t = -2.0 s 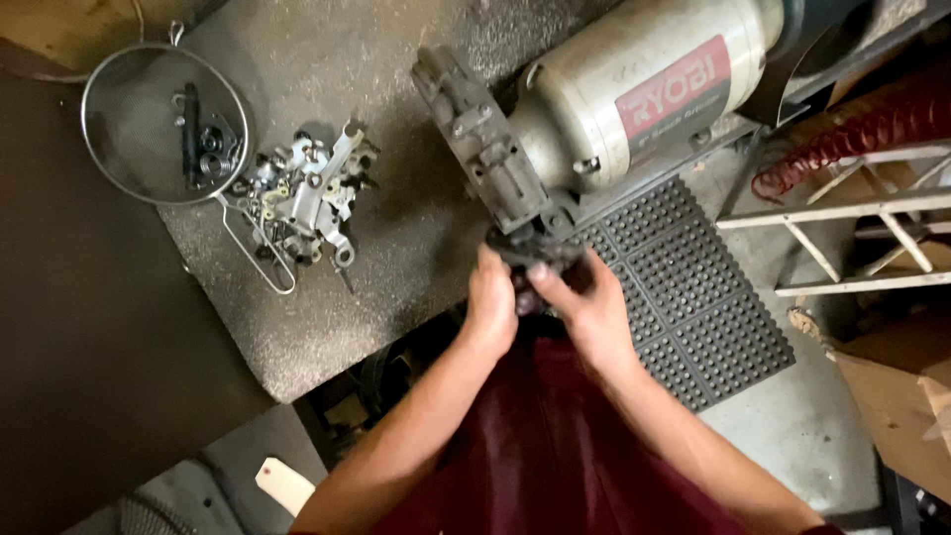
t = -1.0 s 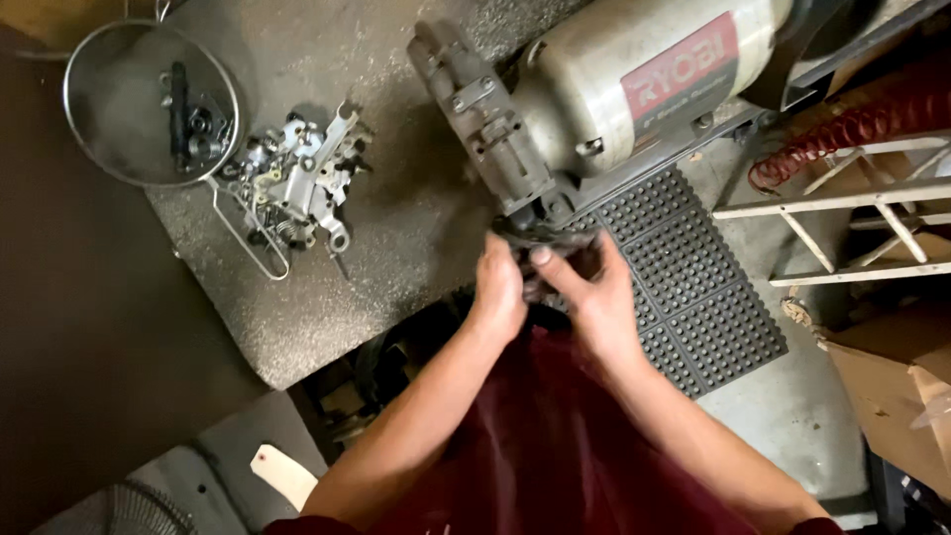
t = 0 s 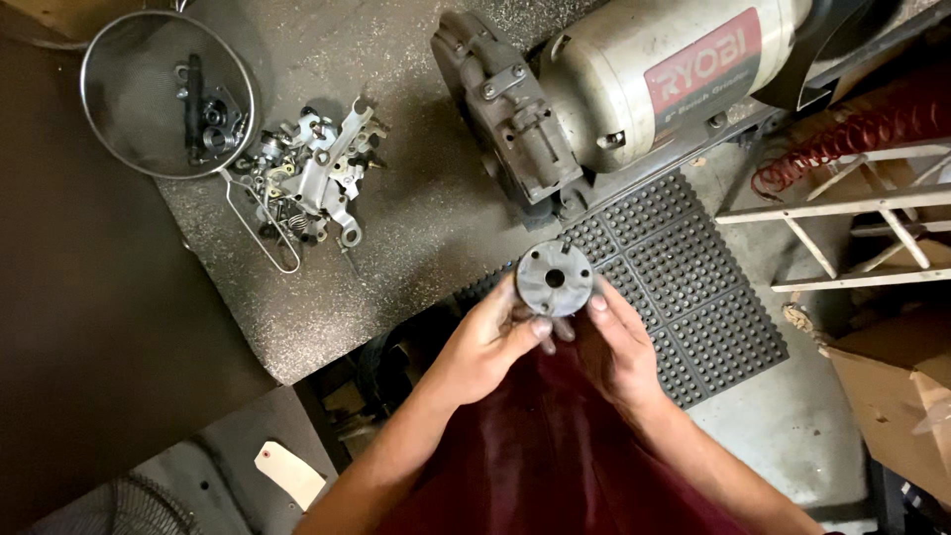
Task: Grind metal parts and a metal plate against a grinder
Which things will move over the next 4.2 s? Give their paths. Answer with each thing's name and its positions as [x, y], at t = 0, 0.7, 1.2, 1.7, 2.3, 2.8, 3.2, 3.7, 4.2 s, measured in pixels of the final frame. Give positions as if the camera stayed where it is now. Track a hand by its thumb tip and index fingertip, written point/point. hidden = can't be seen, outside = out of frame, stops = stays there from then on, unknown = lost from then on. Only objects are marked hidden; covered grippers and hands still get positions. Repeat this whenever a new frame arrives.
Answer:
round metal flange plate with holes: [554, 278] [552, 258] [537, 238] [516, 233] [544, 245] [729, 199] [876, 88] [879, 67] [888, 62]
left hand: [546, 326]/[561, 278] [558, 296]/[549, 256] [533, 254]/[532, 241] [520, 239]/[513, 229] [559, 278]/[551, 253] [712, 214]/[709, 200] [844, 100]/[849, 107] [869, 83]/[880, 88] [876, 84]/[860, 85]
right hand: [590, 307]/[563, 265] [546, 282]/[552, 255] [529, 259]/[543, 251] [513, 254]/[526, 254] [548, 268]/[552, 258] [718, 227]/[726, 219] [861, 93]/[869, 96] [878, 84]/[883, 85] [917, 60]/[893, 83]

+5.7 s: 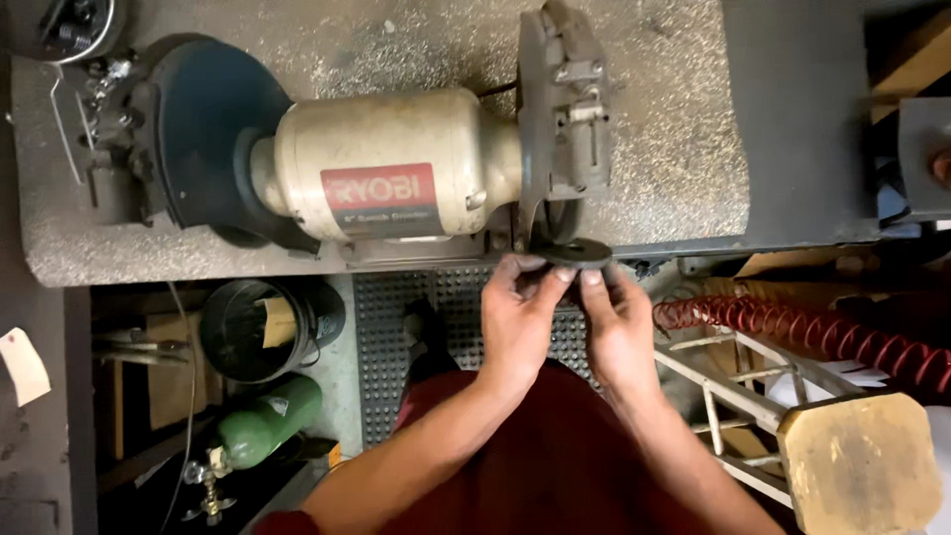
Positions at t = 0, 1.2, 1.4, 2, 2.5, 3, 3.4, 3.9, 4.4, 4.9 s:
round metal flange plate with holes: [575, 253] [558, 263] [577, 310] [558, 259] [567, 257] [564, 254] [570, 251] [557, 255] [563, 296] [568, 327]
left hand: [566, 272]/[550, 264] [537, 289]/[523, 273] [555, 332]/[535, 270] [548, 279]/[532, 270] [556, 278]/[542, 271] [558, 272]/[545, 268] [564, 272]/[549, 278] [558, 272]/[543, 280] [544, 317]/[527, 293] [545, 345]/[543, 301]
right hand: [586, 260]/[566, 262] [550, 288]/[540, 283] [575, 345]/[568, 306] [563, 271]/[551, 272] [575, 269]/[562, 269] [570, 259]/[549, 268] [581, 254]/[562, 272] [565, 260]/[542, 264] [570, 322]/[567, 284] [560, 342]/[569, 304]

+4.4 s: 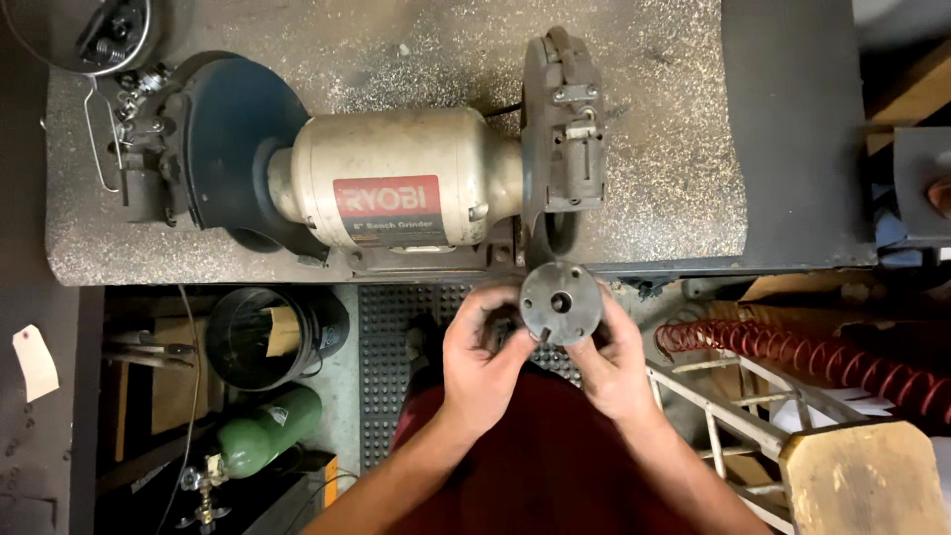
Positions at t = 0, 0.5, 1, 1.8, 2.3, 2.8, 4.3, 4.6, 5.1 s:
round metal flange plate with holes: [560, 303] [564, 333] [553, 335] [545, 362] [540, 368] [519, 364] [114, 320] [55, 302] [103, 321]
left hand: [541, 323]/[526, 299] [540, 347]/[540, 305] [513, 342]/[525, 312] [502, 358]/[527, 329] [492, 366]/[522, 338] [475, 396]/[475, 338] [38, 328]/[40, 318] outside [38, 474]/[7, 387]
right hand: [567, 330]/[566, 293] [557, 348]/[566, 311] [556, 349]/[588, 312] [579, 405]/[598, 302] [551, 414]/[578, 328] [537, 420]/[528, 313] [155, 343]/[177, 324] [74, 338]/[120, 298] [84, 353]/[119, 304]

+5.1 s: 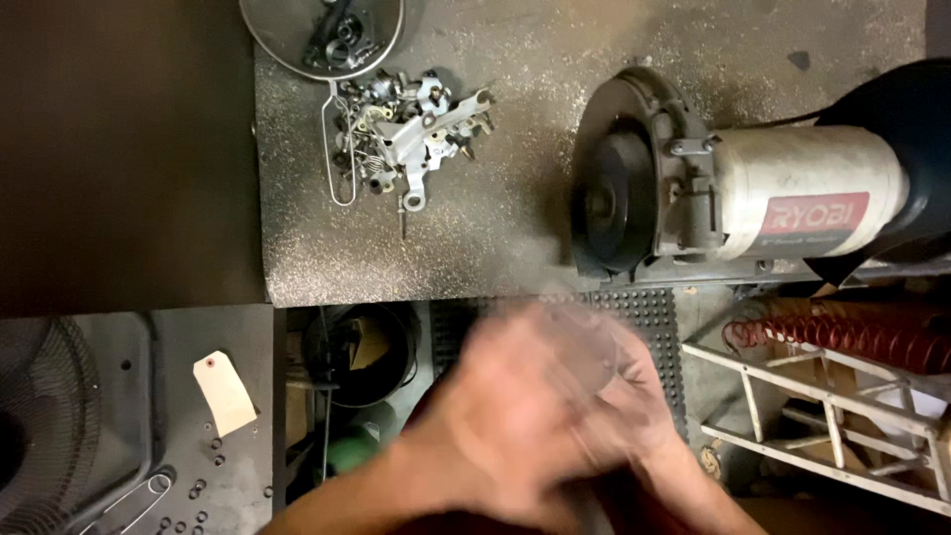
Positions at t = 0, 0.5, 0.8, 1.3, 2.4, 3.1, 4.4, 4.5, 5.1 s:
round metal flange plate with holes: [572, 349] [559, 351] [553, 351] [585, 323] [613, 283] [609, 318] [607, 282] [611, 281] [615, 284]
left hand: [589, 516]/[649, 429] [605, 310]/[599, 233] [484, 239]/[491, 218] [566, 380]/[569, 284] [618, 285]/[616, 286] [606, 352]/[610, 305] [623, 281]/[607, 275] [620, 279]/[619, 284] [610, 269]/[621, 308]
right hand: [585, 384]/[562, 330] [557, 355]/[533, 312] [581, 368]/[540, 324] [604, 337]/[590, 308] [600, 291]/[609, 282] [595, 340]/[615, 323] [597, 296]/[609, 287] [599, 297]/[611, 289] [598, 293]/[613, 293]

